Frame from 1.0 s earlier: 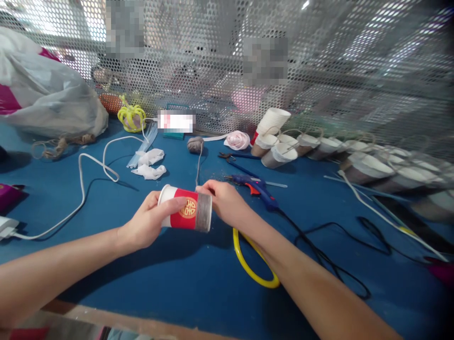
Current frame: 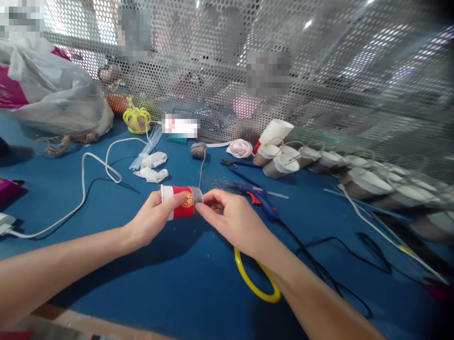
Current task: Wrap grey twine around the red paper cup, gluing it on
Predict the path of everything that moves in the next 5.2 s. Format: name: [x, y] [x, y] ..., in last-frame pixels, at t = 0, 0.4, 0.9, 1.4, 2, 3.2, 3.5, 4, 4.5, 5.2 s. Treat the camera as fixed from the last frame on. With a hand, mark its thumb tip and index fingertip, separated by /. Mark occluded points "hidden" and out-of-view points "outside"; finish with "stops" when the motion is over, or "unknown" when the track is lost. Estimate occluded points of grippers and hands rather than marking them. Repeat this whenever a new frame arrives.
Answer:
red paper cup: [182, 201] [182, 202] [182, 202] [191, 218] [195, 226] [191, 221] [191, 219] stops
blue hot glue gun: [259, 195] [259, 195] [259, 195] [259, 195] [259, 195] [259, 195] [269, 179] [259, 226] [256, 231] [256, 238]
grey twine strand: [201, 171] [202, 171] [201, 171] [206, 181] [192, 186] [196, 182] [198, 182] stops
left hand: [189, 196]/[193, 202] [190, 193]/[193, 203] [190, 194]/[193, 203] [198, 201]/[201, 213] [203, 229]/[196, 235] [197, 213]/[184, 230] [196, 215]/[183, 233] [195, 214]/[175, 228] [195, 215]/[175, 228] [197, 212]/[183, 229]
right hand: [197, 206]/[196, 209] [196, 206]/[197, 210] [198, 205]/[198, 208] [211, 224]/[220, 233] [192, 203]/[186, 204] [259, 197]/[258, 194] [264, 196]/[266, 189] [241, 236]/[246, 251] [240, 244]/[256, 266] [240, 251]/[253, 269]

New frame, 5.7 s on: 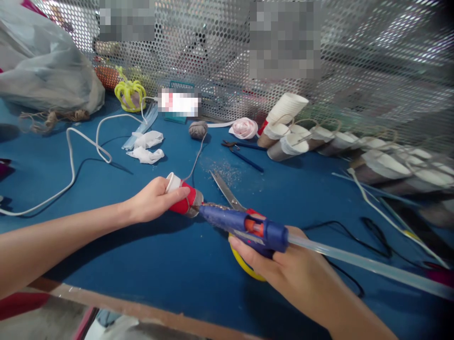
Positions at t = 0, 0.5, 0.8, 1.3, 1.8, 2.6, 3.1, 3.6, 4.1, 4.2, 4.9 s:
blue hot glue gun: [248, 228] [247, 228] [253, 220] [253, 219] [254, 215] [252, 209] [250, 225] [260, 220] [262, 212] [261, 211] [268, 175]
left hand: [191, 190]/[190, 209] [191, 190]/[182, 210] [190, 193]/[174, 209] [190, 193]/[176, 211] [189, 197]/[178, 214] [188, 201]/[171, 213] [191, 190]/[183, 212] [188, 195]/[179, 213] [185, 212]/[172, 223] [185, 214]/[170, 224] [184, 205]/[170, 216]
right hand: [232, 241]/[236, 247] [236, 235]/[240, 247] [238, 230]/[261, 261] [238, 230]/[258, 259] [239, 227]/[253, 250] [237, 219]/[259, 247] [234, 236]/[241, 248] [243, 236]/[249, 252] [244, 224]/[273, 260] [242, 221]/[263, 250] [265, 173]/[265, 172]

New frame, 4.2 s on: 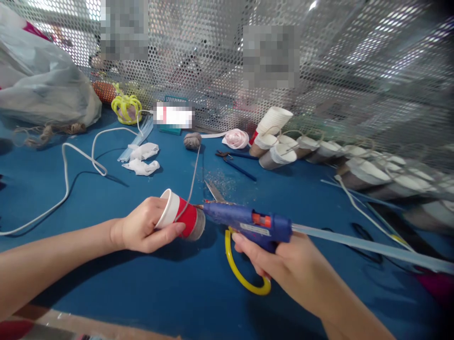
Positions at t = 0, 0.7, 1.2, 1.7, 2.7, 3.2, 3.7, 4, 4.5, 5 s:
red paper cup: [182, 216] [179, 212] [181, 215] [180, 216] [181, 226] [180, 226] [178, 219] [180, 220] [186, 210] [179, 216]
blue hot glue gun: [253, 224] [259, 185] [264, 192] stops
grey twine strand: [194, 176] [191, 172] [191, 171] [221, 181] [200, 184] [188, 181] [187, 177] [187, 175] [184, 174] [185, 172]
left hand: [180, 227]/[166, 239] [179, 218]/[166, 230] [181, 219]/[165, 231] [185, 204]/[173, 219] [180, 228]/[156, 244] [177, 229]/[153, 245] [176, 218]/[156, 238] [176, 227]/[157, 244] [185, 223]/[186, 228] [190, 212]/[183, 224]
right hand: [236, 233]/[257, 263] [257, 183]/[257, 181] [177, 184]/[180, 188] [223, 159]/[211, 173] [197, 176]/[195, 189] [188, 184]/[188, 200] [184, 188]/[186, 203] [186, 183]/[186, 199] [201, 228]/[196, 198] [196, 211]/[182, 199]

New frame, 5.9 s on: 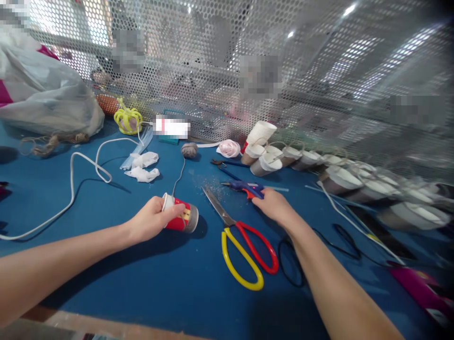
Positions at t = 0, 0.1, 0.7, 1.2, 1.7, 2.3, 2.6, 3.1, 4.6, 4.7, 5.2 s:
blue hot glue gun: [252, 190] [254, 182] [241, 223] [241, 229] [239, 233] [241, 234] [241, 235] [240, 241] [241, 221] [239, 219] [242, 222]
left hand: [187, 205]/[182, 222] [187, 205]/[180, 223] [187, 199]/[180, 219] [187, 199]/[187, 217] [187, 198]/[186, 217] [187, 198]/[185, 217] [188, 199]/[187, 216] [188, 199]/[186, 216] [186, 209]/[179, 230] stops
right hand: [249, 192]/[251, 188] [251, 193]/[253, 187] [231, 235]/[225, 232] [232, 243]/[230, 243] [231, 248]/[231, 250] [235, 247]/[231, 248] [233, 249]/[228, 248] [233, 251]/[229, 249] [232, 234]/[243, 252] [230, 233]/[251, 257] [231, 234]/[244, 252]

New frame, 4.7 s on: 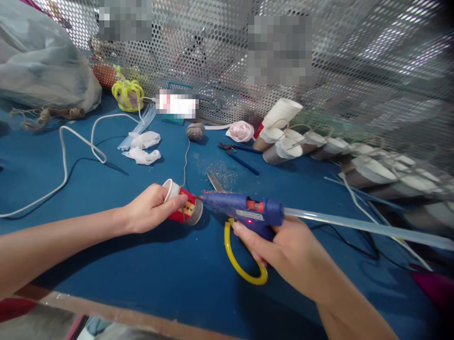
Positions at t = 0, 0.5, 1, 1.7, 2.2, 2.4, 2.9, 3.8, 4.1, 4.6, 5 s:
blue hot glue gun: [248, 210] [251, 213] [250, 228] [246, 232] [251, 214] [248, 209] [253, 224] [255, 221] [255, 211] [265, 173] [250, 171]
left hand: [187, 196]/[175, 218] [187, 196]/[178, 217] [188, 187]/[183, 208] [187, 186]/[183, 207] [186, 198]/[179, 219] [187, 201]/[180, 219] [187, 190]/[186, 209] [186, 192]/[187, 211] [186, 204]/[183, 221] [184, 207]/[174, 225] [185, 213]/[179, 229]
right hand: [236, 225]/[258, 253] [237, 226]/[250, 246] [238, 240]/[241, 247] [235, 243]/[239, 248] [236, 230]/[267, 264] [232, 223]/[263, 257] [241, 239]/[257, 263] [240, 238]/[266, 269] [237, 228]/[271, 262] [254, 178]/[255, 185] [240, 171]/[242, 179]

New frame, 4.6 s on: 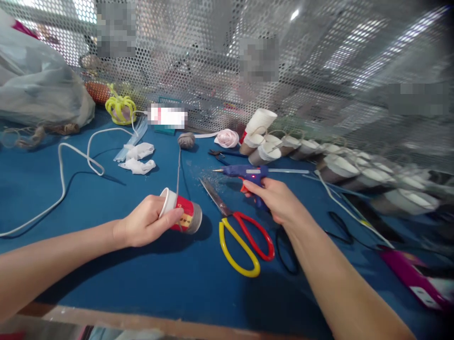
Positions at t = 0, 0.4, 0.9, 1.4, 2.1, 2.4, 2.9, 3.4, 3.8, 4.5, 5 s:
red paper cup: [181, 212] [180, 215] [181, 218] [176, 215] [184, 222] [183, 224] [181, 221] [172, 198] [168, 194] [168, 194] [177, 192]
blue hot glue gun: [250, 175] [236, 174] [246, 181] stops
grey twine strand: [179, 171] [179, 172] [194, 177] [215, 179] [205, 176] [200, 179] [190, 182] [183, 165] [178, 163] stops
left hand: [181, 210]/[172, 228] [182, 215]/[177, 231] [186, 212]/[175, 230] [183, 196]/[179, 210] [189, 214]/[182, 237] [184, 219]/[175, 244] [180, 222]/[177, 243] [168, 176]/[172, 188] [163, 174]/[172, 182] [166, 173]/[172, 182] [182, 195]/[186, 203]
right hand: [241, 180]/[242, 186] [228, 174]/[230, 182] [191, 175]/[191, 181] [220, 160]/[219, 171] [204, 170]/[206, 180] [198, 176]/[201, 187] [189, 188]/[191, 196] [194, 182]/[194, 190] [174, 198]/[185, 192] [181, 190]/[189, 194] [194, 193]/[204, 200]

